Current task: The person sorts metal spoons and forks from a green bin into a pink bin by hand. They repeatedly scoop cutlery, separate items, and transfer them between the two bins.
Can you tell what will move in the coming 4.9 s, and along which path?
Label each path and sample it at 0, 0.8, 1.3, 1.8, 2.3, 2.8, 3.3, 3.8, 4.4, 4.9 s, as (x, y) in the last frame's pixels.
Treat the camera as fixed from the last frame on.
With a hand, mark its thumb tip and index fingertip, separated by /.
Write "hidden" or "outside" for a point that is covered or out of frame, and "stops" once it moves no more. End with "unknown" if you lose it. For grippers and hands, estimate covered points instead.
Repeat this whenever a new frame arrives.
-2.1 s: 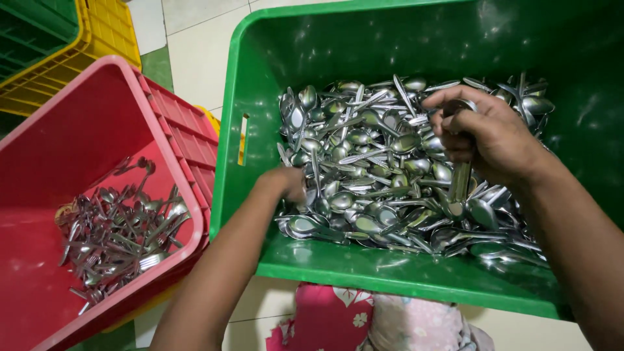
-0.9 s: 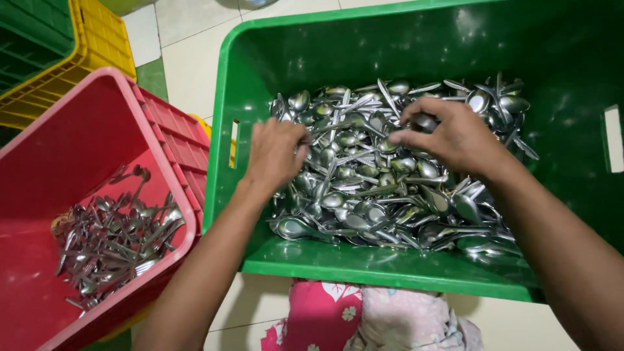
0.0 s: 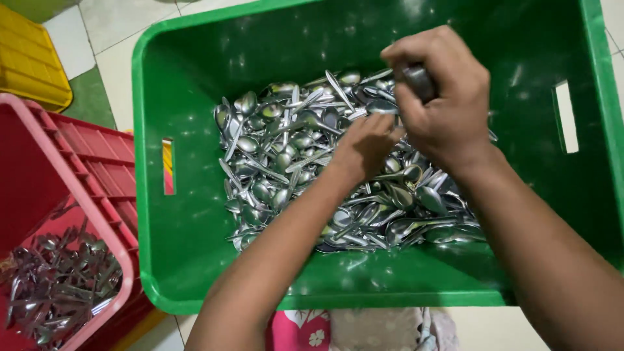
stack of metal soup spoons: (417, 86) (347, 168) (358, 141) (386, 130) (387, 125) (388, 132) (381, 131) (402, 126) (485, 85) (512, 74)
few metal soup spoons: (336, 114) (319, 171) (316, 132) (339, 134) (339, 141) (337, 144) (355, 146) hidden hidden hidden
left hand: (381, 142)/(388, 133) (341, 134)/(358, 154) (296, 102)/(349, 136) (334, 116)/(338, 126) (330, 115)/(345, 137) (348, 118)/(339, 151) (344, 132)/(358, 145) (379, 157)/(365, 171) (447, 191)/(436, 188) (440, 174)/(424, 160)
right hand: (405, 82)/(393, 54) (359, 180)/(315, 130) (359, 146)/(343, 130) (350, 130)/(355, 114) (368, 105)/(364, 93) (373, 107)/(368, 90) (366, 105)/(363, 89) (393, 95)/(384, 72) (482, 34)/(492, 9) (501, 24)/outside

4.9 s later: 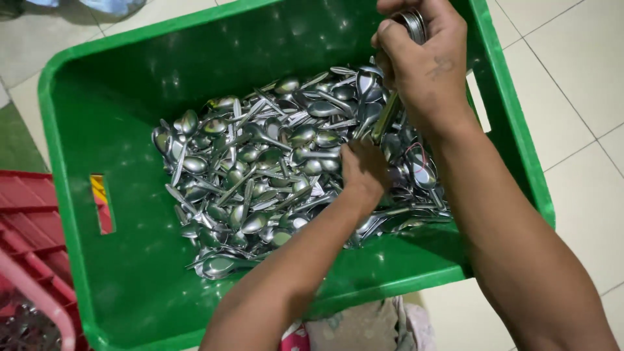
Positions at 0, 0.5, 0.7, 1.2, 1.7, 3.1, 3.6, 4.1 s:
stack of metal soup spoons: (402, 73) (362, 103) (344, 154) (357, 84) (352, 102) (336, 105) (353, 106) (335, 101)
handful of metal soup spoons: hidden (285, 137) (255, 111) (216, 104) (276, 116) (267, 108) (298, 97) (327, 137)
left hand: (381, 168)/(365, 158) (293, 148)/(295, 153) (279, 128)/(276, 142) (222, 91)/(249, 113) (289, 120)/(293, 151) (289, 114)/(289, 116) (287, 111)/(315, 141) (328, 138)/(333, 176)
right hand: (382, 31)/(380, 8) (325, 67)/(329, 60) (293, 143)/(297, 128) (335, 76)/(340, 64) (334, 65)/(333, 43) (317, 69)/(326, 60) (332, 60)/(336, 40) (310, 96)/(299, 76)

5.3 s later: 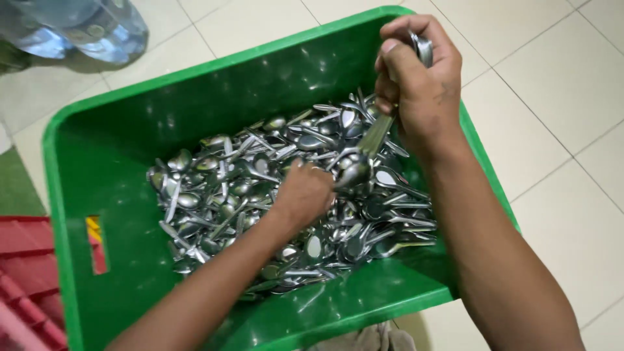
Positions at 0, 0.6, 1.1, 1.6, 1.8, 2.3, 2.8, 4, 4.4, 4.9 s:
stack of metal soup spoons: (395, 102) (296, 151) (255, 157) (277, 140) (275, 151) (289, 139) (283, 147) (351, 127) (321, 163) (300, 178)
small bunch of metal spoons: (343, 173) (214, 146) (207, 145) (196, 146) (224, 138) (210, 143) (252, 152) hidden hidden hidden
metal soup spoon: hidden hidden hidden hidden hidden hidden hidden (251, 141) (248, 160) (283, 166)
left hand: (330, 192)/(323, 189) (224, 162)/(237, 183) (227, 163)/(228, 183) (199, 158)/(219, 169) (226, 163)/(232, 173) (223, 166)/(231, 177) (241, 180)/(252, 170) (252, 164)/(248, 169) (248, 182)/(243, 180) (268, 185)/(265, 168)
right hand: (387, 51)/(388, 36) (259, 130)/(272, 106) (228, 114)/(243, 104) (275, 105)/(279, 95) (251, 107)/(264, 103) (278, 113)/(281, 87) (262, 127)/(258, 103) (350, 108)/(343, 77) (288, 140)/(291, 129) (273, 143)/(278, 138)

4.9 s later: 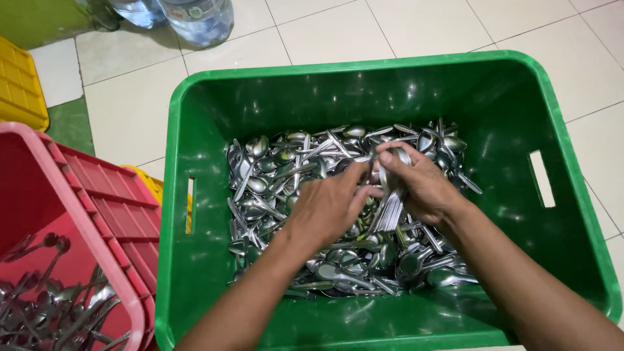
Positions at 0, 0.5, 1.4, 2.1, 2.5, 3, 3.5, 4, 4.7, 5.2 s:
stack of metal soup spoons: (392, 190) (396, 182) (392, 187) (400, 190) (413, 184) (413, 186) (409, 181) (434, 158) (415, 169) (437, 159)
metal soup spoon: hidden hidden hidden hidden hidden hidden (383, 161) (418, 156) hidden hidden
metal soup spoon: hidden hidden hidden hidden hidden hidden hidden hidden (389, 156) (423, 154)
left hand: (366, 190)/(362, 174) (389, 207)/(374, 206) (381, 182)/(392, 219) (400, 219)/(392, 247) (371, 240)/(361, 232) (331, 201)/(320, 192) (364, 182)/(365, 154) (338, 200)/(324, 197) (376, 191)/(371, 196) (368, 181)/(365, 196)
right hand: (379, 153)/(376, 148) (390, 148)/(389, 140) (397, 149)/(387, 138) (381, 166)/(380, 149) (395, 153)/(394, 138) (394, 154)/(394, 139) (389, 149)/(398, 137) (432, 125)/(436, 111) (397, 141)/(407, 123) (435, 127)/(432, 108)

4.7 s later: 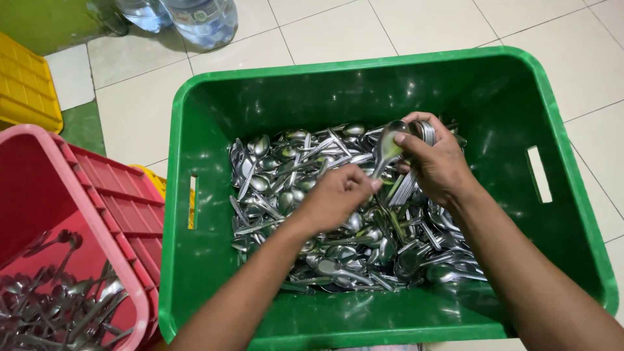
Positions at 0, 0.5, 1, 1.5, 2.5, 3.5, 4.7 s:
stack of metal soup spoons: (411, 164) (433, 154) (447, 150) (401, 187) (443, 154) (396, 204) outside
metal soup spoon: (386, 152) (419, 149) (433, 154) hidden hidden hidden hidden
metal soup spoon: hidden hidden (381, 209) (372, 199) hidden hidden hidden
left hand: (373, 185)/(368, 191) (365, 176)/(363, 191) (371, 190)/(369, 190) (368, 168)/(363, 164) (331, 186)/(327, 174) (351, 185)/(345, 183) outside
right hand: (393, 137)/(404, 120) (430, 122)/(427, 104) (446, 117)/(446, 102) (373, 175)/(378, 146) (435, 117)/(439, 102) (364, 215)/(361, 184) outside

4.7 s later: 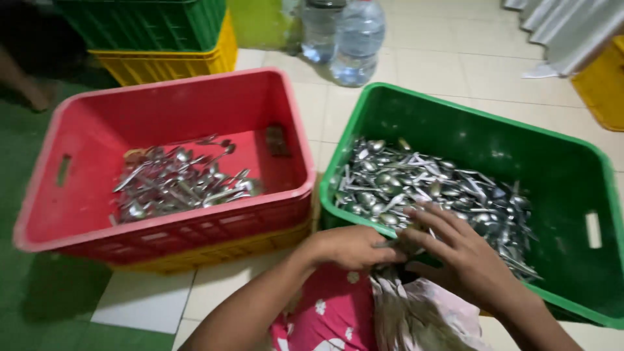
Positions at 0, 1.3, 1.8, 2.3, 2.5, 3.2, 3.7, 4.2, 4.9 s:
stack of metal soup spoons: (395, 255) (460, 184) (417, 170) (439, 170) (441, 166) (409, 183) (424, 182) (423, 204) (430, 191)
thin rubber band: hidden hidden hidden hidden (463, 182) (435, 189) (479, 182) (441, 177) hidden
left hand: (393, 257)/(371, 269) (465, 181)/(437, 208) (426, 159)/(429, 171) (451, 161)/(448, 177) (459, 172)/(447, 191) (418, 190)/(424, 191) (432, 199)/(435, 201) (428, 218)/(420, 221) (426, 209)/(422, 201)
right hand: (413, 270)/(404, 231) (465, 223)/(478, 194) (482, 176)/(475, 170) (453, 213)/(458, 214) (461, 191)/(467, 190) (440, 192)/(439, 200) (487, 177)/(491, 150) (429, 184)/(431, 171) (443, 170)/(444, 184)

